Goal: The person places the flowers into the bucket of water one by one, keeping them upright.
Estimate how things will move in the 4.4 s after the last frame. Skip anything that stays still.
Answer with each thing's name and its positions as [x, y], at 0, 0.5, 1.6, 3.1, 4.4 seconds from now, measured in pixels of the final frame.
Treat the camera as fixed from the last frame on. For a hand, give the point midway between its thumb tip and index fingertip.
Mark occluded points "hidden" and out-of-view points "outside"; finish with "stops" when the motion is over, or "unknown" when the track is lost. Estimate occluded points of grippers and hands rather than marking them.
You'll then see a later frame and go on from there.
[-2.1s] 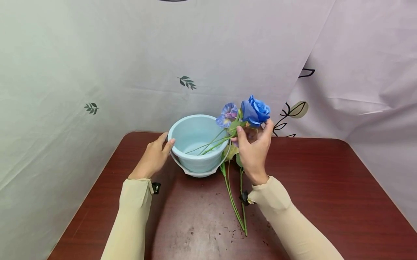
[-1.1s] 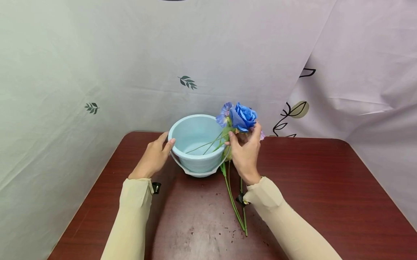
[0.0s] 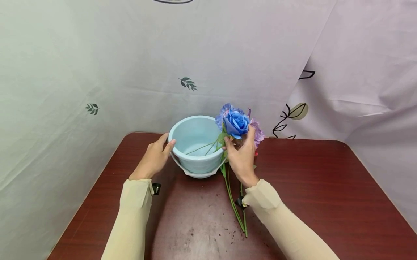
blue rose: [235, 125] [233, 126] [236, 129] [234, 141] [234, 141]
right hand: [230, 130] [228, 130] [241, 133] [268, 128] [267, 138]

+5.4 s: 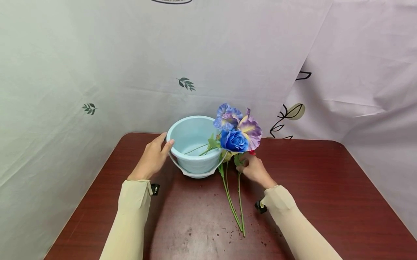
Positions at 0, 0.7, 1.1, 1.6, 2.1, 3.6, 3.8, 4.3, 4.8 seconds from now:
red rose: [248, 156] [248, 156] [248, 156] [246, 158] [247, 158] [271, 130] [277, 124] [284, 116] [286, 106]
right hand: [237, 165] [237, 174] [236, 178] [237, 180] [243, 181] [256, 155] [259, 149] [260, 141] [259, 135]

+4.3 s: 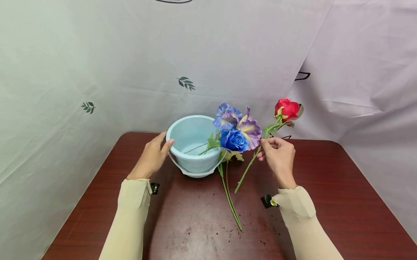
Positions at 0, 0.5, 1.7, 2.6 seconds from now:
red rose: [283, 116] [286, 106] [291, 84] [280, 78]
right hand: [260, 141] [259, 135] [249, 122] [233, 121]

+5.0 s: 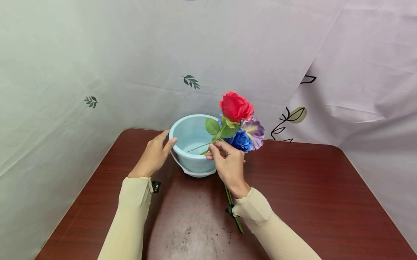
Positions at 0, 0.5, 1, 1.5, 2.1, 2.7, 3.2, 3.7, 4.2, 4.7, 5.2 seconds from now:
red rose: [234, 113] [235, 120] [234, 121] [234, 123] [235, 124] [236, 125] [234, 133] [233, 138] stops
right hand: [206, 147] [207, 150] [206, 153] [206, 154] [206, 154] [209, 155] [214, 157] [217, 157] [224, 160] [230, 159] [234, 159]

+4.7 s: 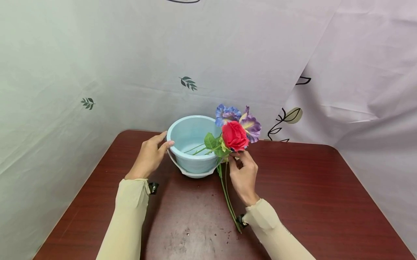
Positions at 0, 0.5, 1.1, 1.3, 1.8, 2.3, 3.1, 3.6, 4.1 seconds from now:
yellow iris: [230, 157] [230, 157] [230, 157] [230, 157] [230, 157] [230, 157] [235, 154] [237, 155] [239, 154]
right hand: [227, 157] [232, 157] [228, 162] [228, 162] [225, 168] [223, 172] [223, 176] [225, 176] [227, 173]

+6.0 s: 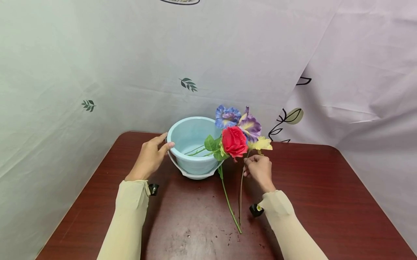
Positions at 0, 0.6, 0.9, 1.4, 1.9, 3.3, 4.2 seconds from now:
yellow iris: [260, 144] [268, 141] [272, 139] [276, 134] [278, 129] [282, 116] [284, 108]
right hand: [243, 162] [250, 158] [254, 155] [259, 150] [260, 146] [257, 135] [256, 132]

